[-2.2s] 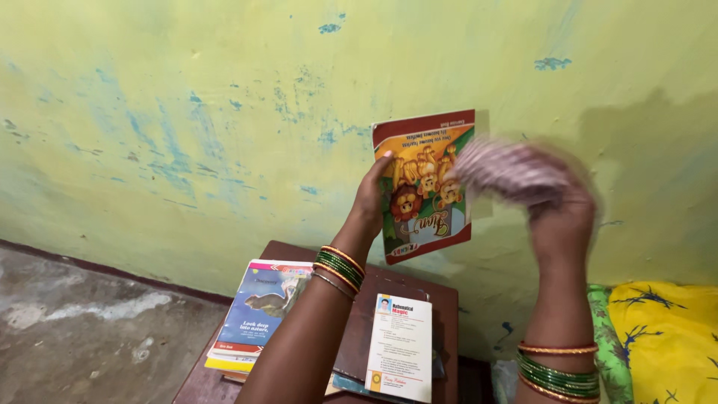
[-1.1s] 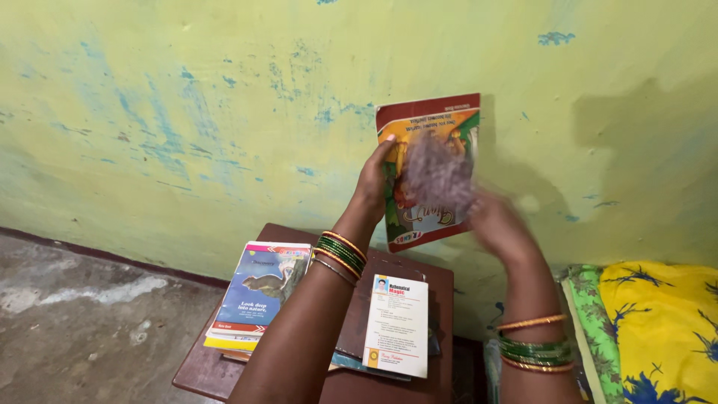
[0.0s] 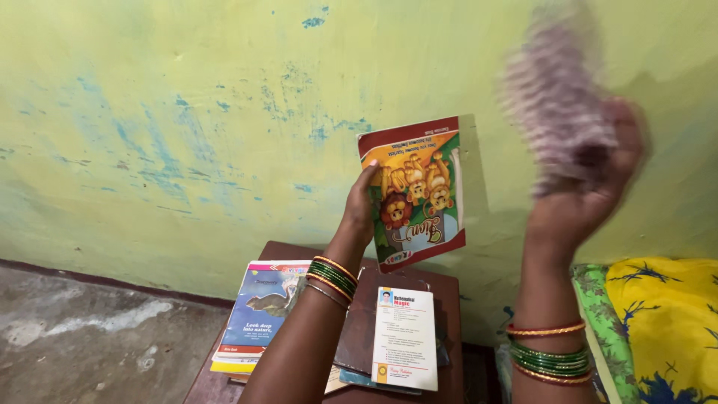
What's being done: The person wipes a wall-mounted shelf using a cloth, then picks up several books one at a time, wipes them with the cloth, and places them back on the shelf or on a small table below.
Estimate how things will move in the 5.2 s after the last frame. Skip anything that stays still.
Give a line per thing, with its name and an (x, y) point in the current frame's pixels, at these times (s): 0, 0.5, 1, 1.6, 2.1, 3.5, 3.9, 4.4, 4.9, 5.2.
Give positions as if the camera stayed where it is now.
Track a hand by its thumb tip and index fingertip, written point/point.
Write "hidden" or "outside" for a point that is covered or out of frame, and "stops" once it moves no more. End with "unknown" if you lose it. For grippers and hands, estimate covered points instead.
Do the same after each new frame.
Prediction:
red notebook with cartoon lions: (414, 192) (394, 163) (394, 161) (428, 195) (425, 215) (414, 183) (412, 187) (417, 182) (417, 177) (409, 176)
purple checked cloth: (559, 110) (430, 212) (456, 203) (480, 191) (467, 197) (424, 186) (558, 128) (419, 218) (476, 144) (485, 152)
left hand: (374, 162)/(395, 164) (340, 157)/(360, 148) (341, 172)/(367, 155) (379, 209)/(373, 205) (384, 227)/(385, 218) (376, 187)/(389, 184) (373, 190)/(388, 184) (382, 193)/(390, 182) (380, 202)/(391, 178) (375, 201)/(384, 177)
right hand: (582, 153)/(607, 121) (451, 226)/(438, 202) (467, 207)/(454, 198) (495, 193)/(499, 172) (493, 204)/(483, 170) (449, 210)/(432, 188) (568, 169)/(579, 139) (460, 219)/(434, 200) (497, 190)/(486, 168) (515, 175)/(518, 133)

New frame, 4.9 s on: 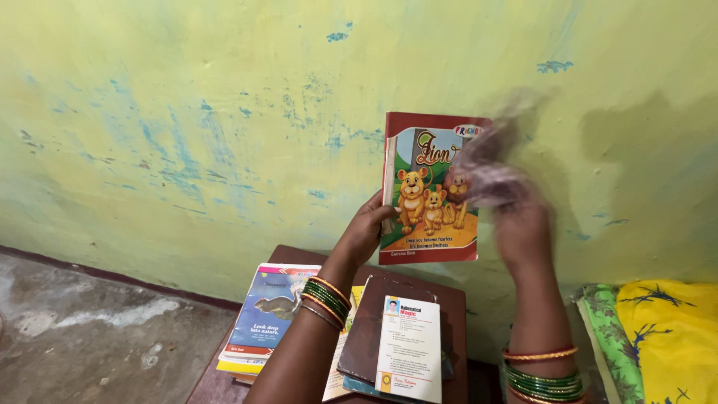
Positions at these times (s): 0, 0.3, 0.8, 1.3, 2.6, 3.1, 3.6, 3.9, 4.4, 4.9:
red notebook with cartoon lions: (433, 189) (424, 188) (433, 174) (446, 151) (442, 155) (432, 162) (434, 175) (426, 171) (471, 161) (446, 186)
purple checked cloth: (494, 159) (501, 168) (443, 244) (441, 178) (446, 237) (441, 200) (616, 81) (449, 216) (493, 175) (518, 168)
left hand: (396, 211)/(407, 189) (390, 210)/(399, 187) (398, 196)/(407, 174) (406, 167)/(421, 148) (405, 177)/(415, 159) (399, 181)/(408, 164) (400, 194)/(409, 177) (400, 191)/(407, 173) (467, 211)/(464, 165) (416, 176)/(408, 174)
right hand: (512, 205)/(502, 183) (531, 191)/(536, 150) (469, 236)/(445, 218) (467, 210)/(456, 168) (471, 217)/(452, 206) (486, 208)/(462, 202) (552, 130)/(565, 100) (470, 211)/(449, 191) (479, 158)/(471, 153) (489, 169)/(494, 160)

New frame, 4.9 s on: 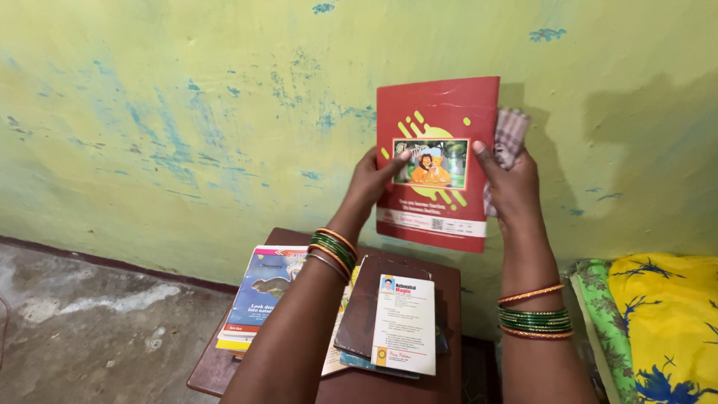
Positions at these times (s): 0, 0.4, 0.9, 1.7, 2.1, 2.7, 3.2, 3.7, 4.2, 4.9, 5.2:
red notebook with cartoon lions: (435, 165) (421, 166) (414, 162) (403, 166) (393, 167) (390, 175) (396, 178) (410, 187) (410, 189) (376, 218) (370, 229)
purple checked cloth: (507, 144) (656, 97) (456, 135) (511, 83) (281, 159) (258, 193) (316, 219) (409, 107) (433, 65) (388, 276) (364, 296)
left hand: (405, 156)/(398, 155) (391, 156)/(392, 148) (382, 147)/(391, 144) (372, 149)/(381, 146) (361, 150)/(372, 149) (361, 157)/(371, 156) (369, 157)/(380, 154) (381, 171)/(391, 169) (382, 172)/(392, 170) (366, 201)/(367, 200) (365, 215)/(363, 211)
right hand: (477, 146)/(483, 136) (650, 106)/(686, 94) (514, 155)/(504, 113) (578, 143)/(602, 109) (434, 181)/(415, 164) (410, 205)/(391, 196) (431, 241)/(406, 227) (535, 153)/(534, 137) (593, 145)/(608, 99) (423, 274)/(413, 270) (399, 283)/(405, 272)

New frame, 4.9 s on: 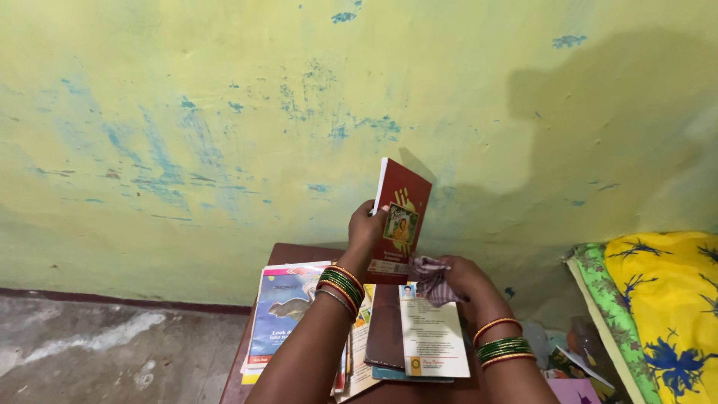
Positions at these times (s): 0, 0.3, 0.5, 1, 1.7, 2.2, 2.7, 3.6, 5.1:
red notebook with cartoon lions: (398, 221) (390, 232) (394, 237) (429, 226) (468, 224) (521, 222) (567, 221) (688, 146) outside
purple checked cloth: (434, 279) (406, 303) (397, 318) stops
left hand: (387, 205)/(385, 203) (384, 219)/(379, 214) (391, 226)/(384, 220) (432, 213)/(429, 214) (435, 226)/(439, 222) (455, 216)/(460, 202) (499, 206)/(503, 191) (616, 121)/(626, 103) outside
right hand: (444, 269)/(432, 265) (418, 280)/(420, 269) (415, 252)/(414, 242) (441, 221)/(433, 216) (493, 227)/(483, 218) (566, 233)/(557, 214) (615, 241)/(606, 228) outside outside

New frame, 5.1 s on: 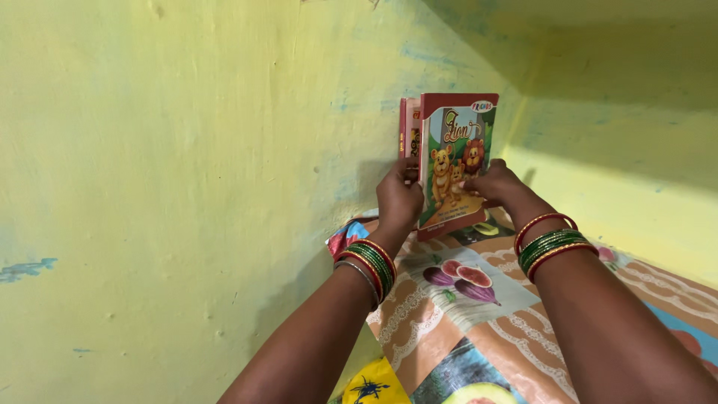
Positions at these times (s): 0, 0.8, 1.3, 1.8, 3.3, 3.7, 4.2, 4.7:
red notebook with cartoon lions: (455, 164) (435, 163) (435, 170) (434, 171) hidden hidden hidden hidden
left hand: (415, 182)/(416, 162) (404, 184)/(404, 165) (405, 180)/(398, 181) (380, 166)/(394, 183) unknown
right hand: (461, 186)/(481, 173) (426, 209)/(452, 175) (425, 209)/(436, 199) (472, 182)/(461, 200) unknown

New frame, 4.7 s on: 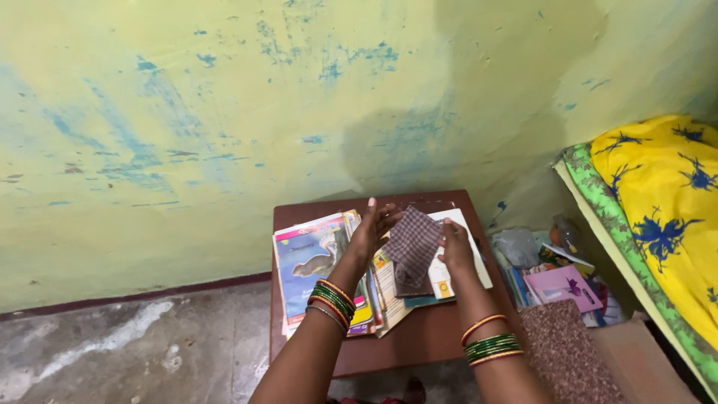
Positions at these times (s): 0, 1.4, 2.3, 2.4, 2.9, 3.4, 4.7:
purple checked cloth: (413, 244) (445, 249) (440, 223) (448, 205) (540, 28) outside outside
white Mathematical Magic book: (454, 254) (435, 251) (430, 216) (425, 204) (427, 128) (427, 96) (483, 99)
left hand: (370, 200)/(393, 206) (405, 237)/(412, 251) (402, 213)/(398, 209) (399, 199)/(398, 201) (396, 130)/(393, 123) (391, 96)/(394, 91) (434, 98)/(437, 95)
right hand: (446, 220)/(445, 224) (447, 247)/(452, 251) (449, 215)/(446, 213) (456, 195)/(456, 190) (515, 81)/(534, 51) outside (673, 40)/outside

